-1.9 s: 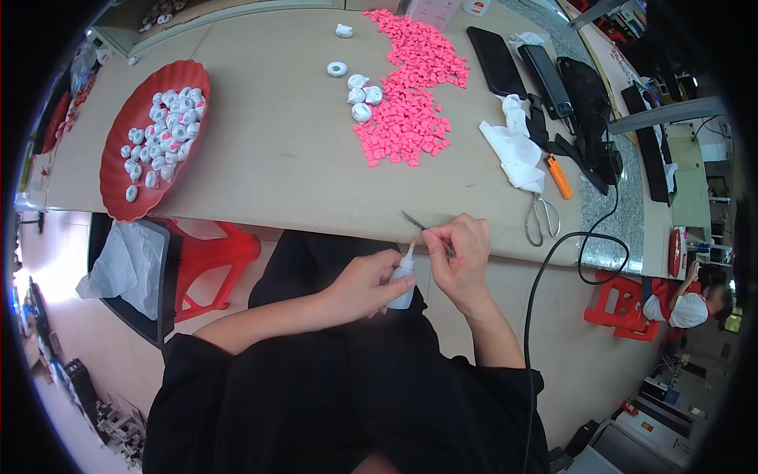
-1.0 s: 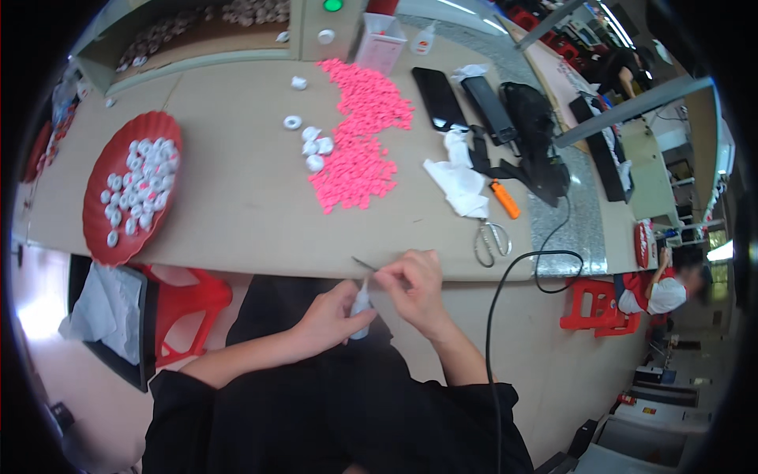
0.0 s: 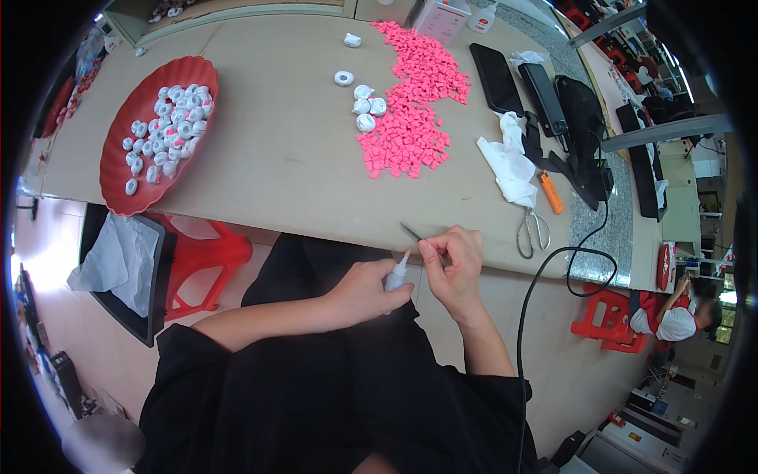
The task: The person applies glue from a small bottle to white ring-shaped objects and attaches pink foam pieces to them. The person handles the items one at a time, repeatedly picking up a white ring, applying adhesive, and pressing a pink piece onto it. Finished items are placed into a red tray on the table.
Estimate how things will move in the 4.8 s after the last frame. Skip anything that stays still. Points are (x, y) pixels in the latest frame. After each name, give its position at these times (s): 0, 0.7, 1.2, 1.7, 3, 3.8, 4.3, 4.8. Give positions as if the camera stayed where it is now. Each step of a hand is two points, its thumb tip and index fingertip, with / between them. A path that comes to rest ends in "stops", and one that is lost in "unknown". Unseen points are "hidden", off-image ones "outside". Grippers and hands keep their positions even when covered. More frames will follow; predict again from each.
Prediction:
left hand: (410, 290)/(391, 293) (406, 290)/(389, 287) (404, 281)/(388, 285) (404, 281)/(388, 285) (398, 283)/(377, 273) (394, 277)/(382, 277) stops

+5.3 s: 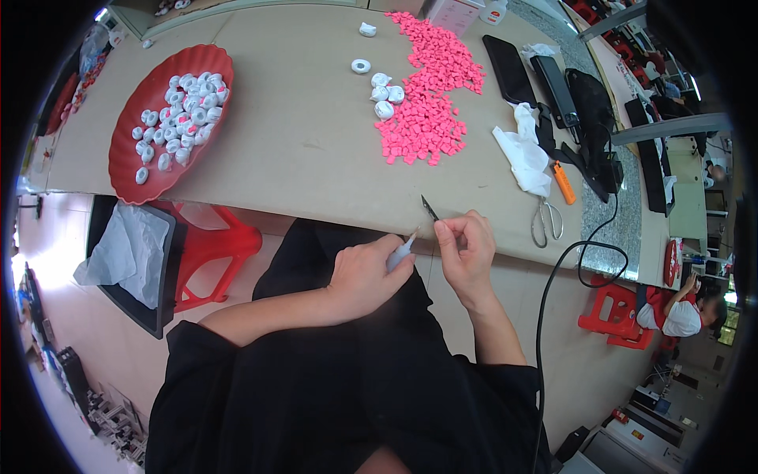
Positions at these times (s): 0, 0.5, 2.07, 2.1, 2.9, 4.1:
small glue bottle: (399, 256) (398, 259) (513, 163) (512, 161) (480, 138) (444, 146)
thin metal blade: (434, 213) (426, 221) (528, 167) stops
white ring-shaped piece: (384, 110) (384, 110) (382, 108) (382, 108) (376, 133) (377, 140)
left hand: (410, 261)/(397, 257) (406, 263)/(393, 256) (398, 122)/(390, 107) (395, 119)/(384, 106) (377, 146)/(376, 120) (379, 150)/(384, 129)
right hand: (439, 227)/(446, 233) (433, 231)/(441, 237) (529, 165)/(505, 147) (529, 162)/(505, 144) (492, 137)/(483, 129) (435, 152)/(451, 135)

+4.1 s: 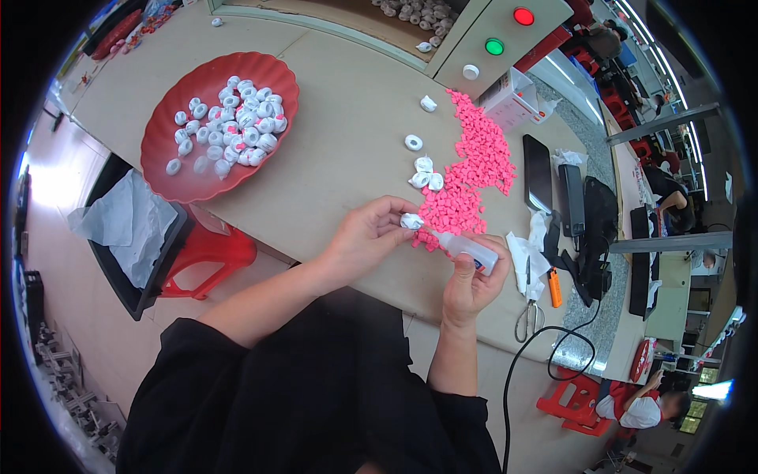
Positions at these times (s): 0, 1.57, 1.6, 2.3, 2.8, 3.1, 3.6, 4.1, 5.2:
small glue bottle: (469, 250) (465, 250) (465, 250) (465, 251) (467, 252) (467, 252) (466, 253) (472, 254) (469, 271)
right hand: (461, 254)/(477, 240) (458, 254)/(473, 243) (458, 254)/(473, 243) (448, 252)/(473, 242) (451, 251)/(475, 242) (452, 251)/(474, 242) (454, 253)/(472, 244) (467, 251)/(480, 243) (458, 265)/(453, 251)

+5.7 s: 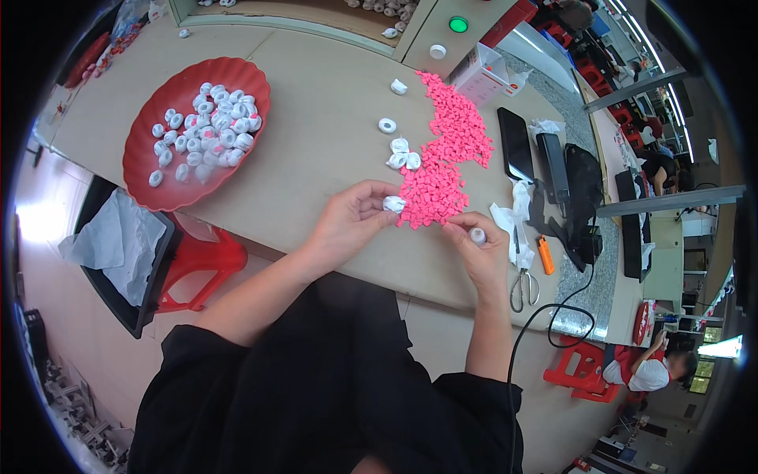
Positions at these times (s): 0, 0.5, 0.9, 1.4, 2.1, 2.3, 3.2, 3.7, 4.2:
small glue bottle: (477, 236) (438, 233) (437, 230) (438, 230) (427, 236) (422, 240) (435, 230) (422, 239) (428, 237)
white ring-shaped piece: (394, 204) (401, 215) (399, 219) (398, 209) (393, 213) (394, 212) (398, 208) (392, 209) (386, 202)
small pink foam piece: (445, 222) (409, 220) (406, 216) (404, 212) (397, 217) (398, 216) (403, 208) (396, 215) (395, 206)
left hand: (394, 216)/(399, 195) (391, 225)/(408, 208) (389, 225)/(405, 209) (397, 216)/(409, 201) (393, 214)/(403, 202) (393, 214)/(404, 203) (397, 209)/(406, 199) (394, 216)/(404, 200) (382, 204)/(387, 187)
right hand: (442, 230)/(445, 224) (404, 224)/(416, 221) (403, 222)/(414, 216) (407, 217)/(408, 206) (403, 224)/(403, 215) (401, 226)/(406, 214) (410, 215)/(407, 208) (403, 223)/(405, 211) (404, 220)/(413, 210)

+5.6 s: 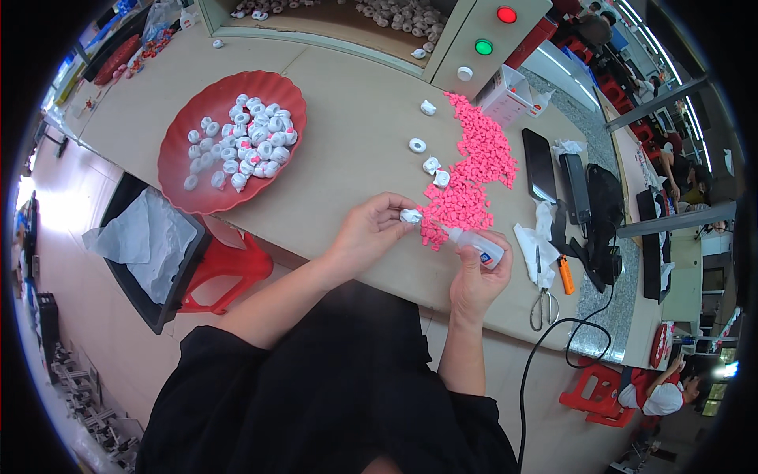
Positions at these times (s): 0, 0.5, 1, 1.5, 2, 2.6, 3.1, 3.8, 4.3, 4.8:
small glue bottle: (477, 245) (463, 249) (462, 249) (462, 246) (461, 247) (461, 247) (462, 248) (492, 243) (514, 253) (483, 256)
right hand: (468, 244)/(483, 233) (456, 250)/(469, 240) (453, 249)/(469, 240) (453, 247)/(469, 238) (448, 247)/(466, 237) (447, 246)/(467, 238) (448, 248)/(467, 240) (489, 247)/(498, 239) (504, 255)/(516, 247) (470, 245)/(475, 243)

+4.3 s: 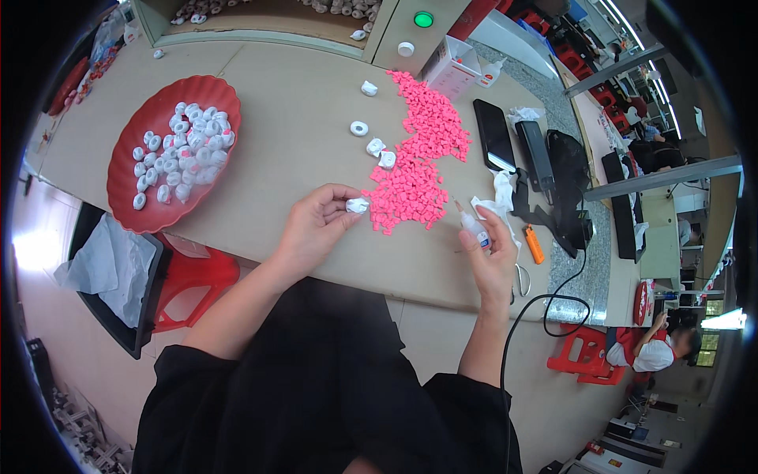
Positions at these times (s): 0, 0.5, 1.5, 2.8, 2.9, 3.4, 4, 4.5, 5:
small glue bottle: (474, 228) (441, 234) (431, 230) (398, 229) (392, 233) (392, 230) (409, 220) (398, 233) (389, 237)
small pink foam piece: hidden hidden (394, 216) (364, 212) (364, 212) (365, 207) (373, 206) (368, 209) (366, 211)
right hand: (463, 231)/(475, 221) (425, 224)/(431, 222) (400, 222)/(403, 219) (371, 217)/(372, 208) (372, 219)/(373, 211) (371, 215)/(374, 205) (378, 211)/(377, 205) (374, 217)/(375, 211) (369, 222)/(375, 215)

